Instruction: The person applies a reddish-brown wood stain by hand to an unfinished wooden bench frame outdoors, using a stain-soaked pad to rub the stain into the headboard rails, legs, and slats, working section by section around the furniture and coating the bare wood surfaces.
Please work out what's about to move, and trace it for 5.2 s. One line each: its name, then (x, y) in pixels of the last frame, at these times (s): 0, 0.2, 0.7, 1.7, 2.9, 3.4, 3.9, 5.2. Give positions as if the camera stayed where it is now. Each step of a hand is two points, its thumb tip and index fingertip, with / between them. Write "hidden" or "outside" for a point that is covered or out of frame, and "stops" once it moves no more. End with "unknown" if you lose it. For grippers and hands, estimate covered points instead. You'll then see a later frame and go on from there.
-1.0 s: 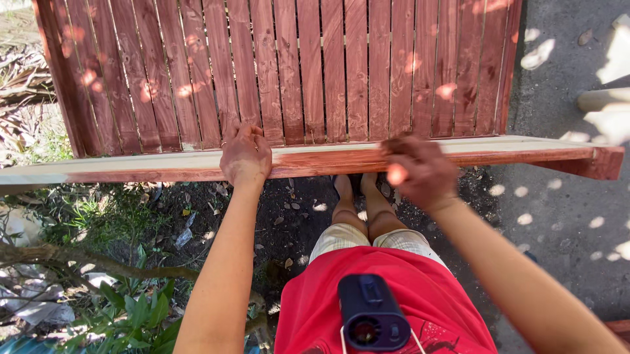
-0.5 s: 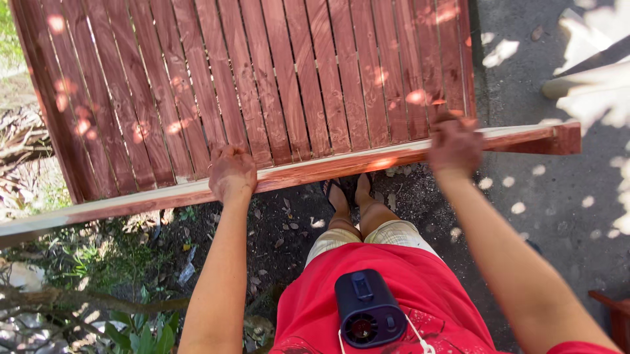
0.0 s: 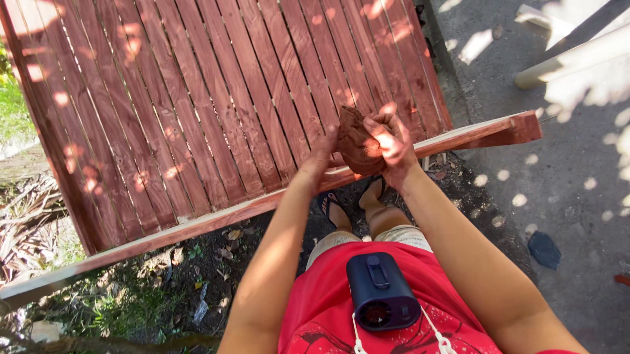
brown stain-soaked pad: (358, 143) (379, 135) (352, 149) (436, 161) (368, 190) (376, 176) (409, 166) (346, 192)
left hand: (329, 131)/(332, 135) (370, 111)/(348, 109) (361, 161)/(356, 147) (436, 175)/(436, 162) (367, 200)/(366, 190) (385, 184)/(389, 170) (421, 160)/(431, 156) (345, 188)/(353, 186)
right hand: (367, 124)/(371, 123) (391, 114)/(388, 111) (454, 141)/(487, 140) (482, 160)/(487, 170) (466, 162)/(486, 176) (468, 165)/(489, 179) (468, 166)/(490, 181) (471, 161)/(494, 174)

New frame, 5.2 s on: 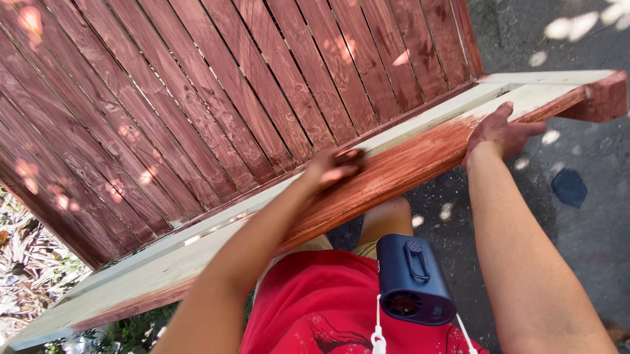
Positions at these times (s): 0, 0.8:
brown stain-soaked pad: (348, 160) (327, 166)
left hand: (347, 156)/(356, 151) (331, 171)/(340, 157)
right hand: (507, 106)/(536, 120) (436, 114)/(456, 100)

